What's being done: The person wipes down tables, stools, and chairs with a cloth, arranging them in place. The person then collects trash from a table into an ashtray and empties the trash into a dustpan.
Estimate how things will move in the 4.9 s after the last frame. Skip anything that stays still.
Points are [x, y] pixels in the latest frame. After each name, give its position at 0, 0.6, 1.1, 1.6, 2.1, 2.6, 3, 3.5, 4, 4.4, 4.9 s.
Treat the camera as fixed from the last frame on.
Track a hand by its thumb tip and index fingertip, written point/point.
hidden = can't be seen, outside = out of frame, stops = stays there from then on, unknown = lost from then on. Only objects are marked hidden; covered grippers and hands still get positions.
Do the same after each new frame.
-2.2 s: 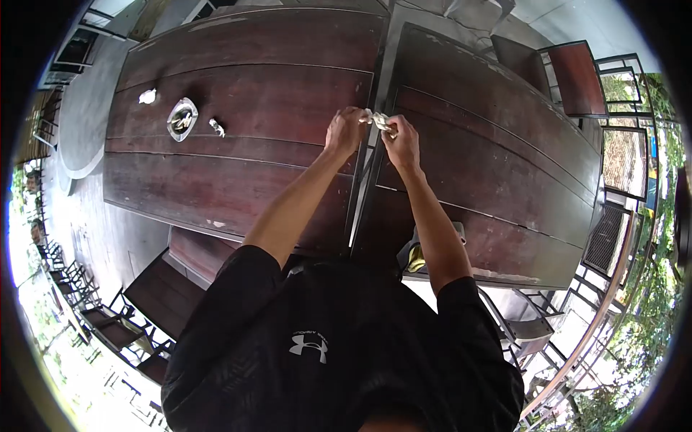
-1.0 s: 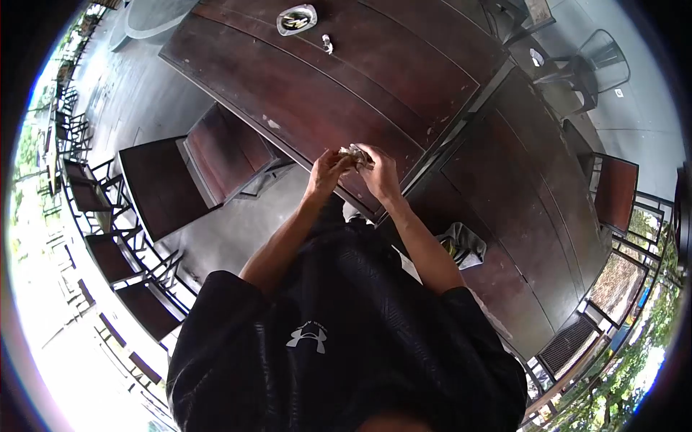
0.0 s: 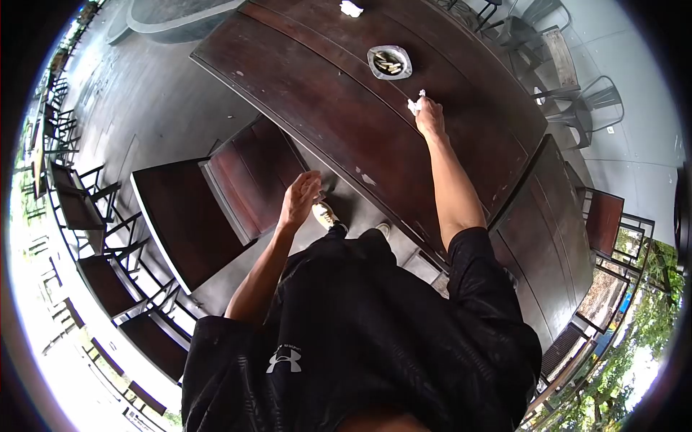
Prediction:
gray square ashtray: [389, 63] [389, 63] [389, 63] [389, 63] [389, 63] [381, 72] [329, 116] [260, 260] [249, 338] [211, 338] [152, 312]
crumpled off-white paper wad: [414, 107] [394, 69] [384, 58] [386, 57] [391, 64] [381, 77] [332, 122] [265, 271] [252, 347] [214, 347] [151, 320]
crumpled white tissue: [351, 9] [351, 9] [351, 9] [352, 14] [388, 56] [378, 68] [324, 112] [249, 264] [240, 345] [202, 344] [142, 315]
left hand: [317, 181]/[320, 174] [297, 161]/[300, 155] [333, 38]/[327, 24] [351, 17]/[355, 10] [387, 50]/[384, 47] [372, 63]/[369, 60] [321, 123]/[311, 102] [253, 278]/[232, 268] [245, 354]/[233, 351] [204, 354]/[196, 351] [144, 324]/[137, 320]
right hand: [416, 107]/[419, 102] [394, 73]/[402, 66] [386, 63]/[391, 56] [390, 68]/[392, 56] [393, 65]/[401, 55] [392, 68]/[402, 63] [351, 109]/[353, 102] [269, 248]/[269, 239] [244, 333]/[243, 328] [205, 331]/[204, 328] [147, 305]/[148, 302]

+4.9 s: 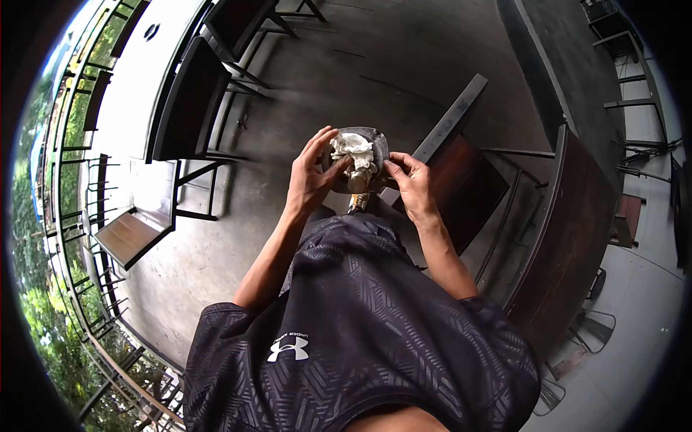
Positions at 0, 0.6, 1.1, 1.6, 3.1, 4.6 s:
gray square ashtray: [356, 160] [336, 56] [338, 11] outside outside outside
crumpled off-white paper wad: [360, 173] [331, 57] [332, 9] outside outside hidden
crumpled white tissue: [353, 146] [329, 28] outside outside outside hidden
left hand: [349, 160]/[338, 134] [322, 52]/[327, 29] [327, 2]/outside outside outside unknown
right hand: [386, 163]/[382, 158] [359, 61]/[358, 61] [356, 10]/[358, 11] outside outside unknown

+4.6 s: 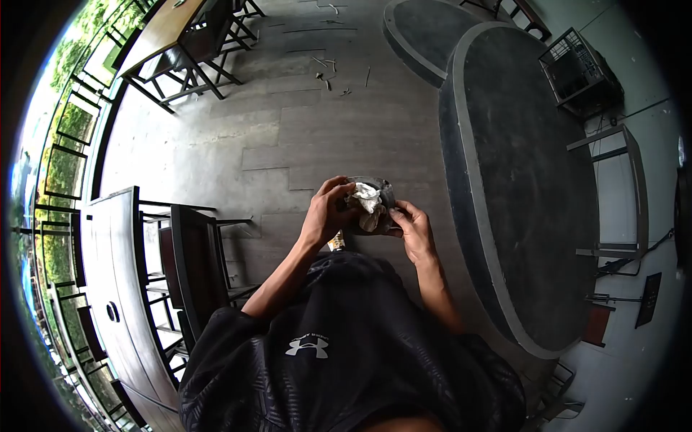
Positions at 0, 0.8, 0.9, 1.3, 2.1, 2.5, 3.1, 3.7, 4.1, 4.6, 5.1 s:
gray square ashtray: [367, 204] [364, 78] [370, 59] [383, 28] outside outside outside outside outside outside outside
crumpled off-white paper wad: [370, 217] [370, 85] [375, 66] [388, 33] outside outside outside outside outside outside outside
crumpled white tissue: [365, 195] [363, 72] [369, 54] [380, 24] outside outside outside outside outside outside outside
left hand: [356, 211]/[353, 184] [359, 79]/[353, 61] [365, 60]/[359, 44] [381, 24]/[371, 15] outside outside outside outside outside outside outside
right hand: [392, 211]/[388, 204] [385, 82]/[382, 81] [389, 64]/[387, 64] [399, 34]/[396, 35] outside outside outside outside outside outside outside

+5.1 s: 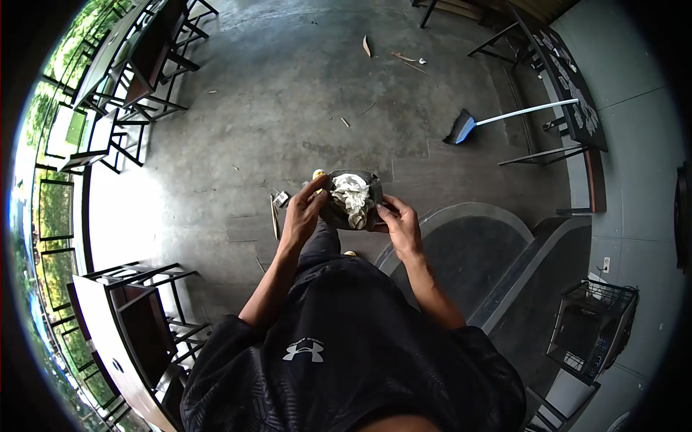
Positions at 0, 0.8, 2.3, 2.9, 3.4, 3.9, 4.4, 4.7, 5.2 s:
gray square ashtray: [350, 199] [355, 27] outside outside outside outside outside outside outside
crumpled off-white paper wad: [356, 213] [359, 34] outside outside outside outside outside outside outside
crumpled white tissue: [349, 188] [356, 22] outside outside outside outside outside outside outside
left hand: [325, 193]/[326, 178] [336, 16]/[338, 17] outside outside outside outside outside outside outside
right hand: [379, 205]/[375, 196] [377, 32]/[375, 32] outside outside outside outside outside outside outside

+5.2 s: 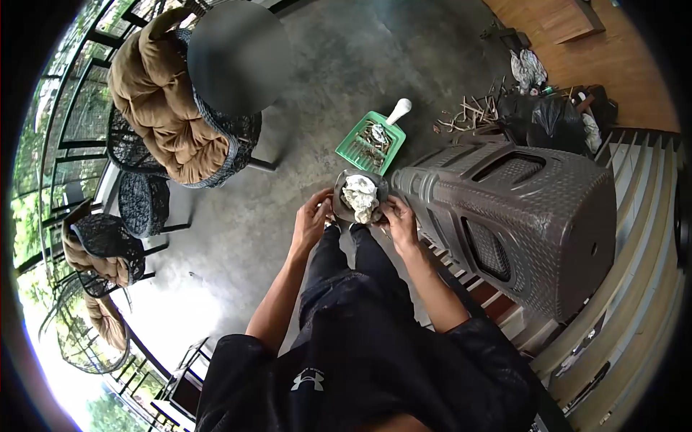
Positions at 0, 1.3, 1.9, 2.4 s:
gray square ashtray: [360, 197] [377, 151] [372, 153] [370, 160]
left hand: [328, 201]/[330, 192] [326, 185]/[326, 186] [324, 188]/[324, 188] [325, 192]/[325, 192]
right hand: [383, 205]/[379, 199] [387, 149]/[385, 151] [381, 159]/[381, 160] [380, 165]/[380, 166]

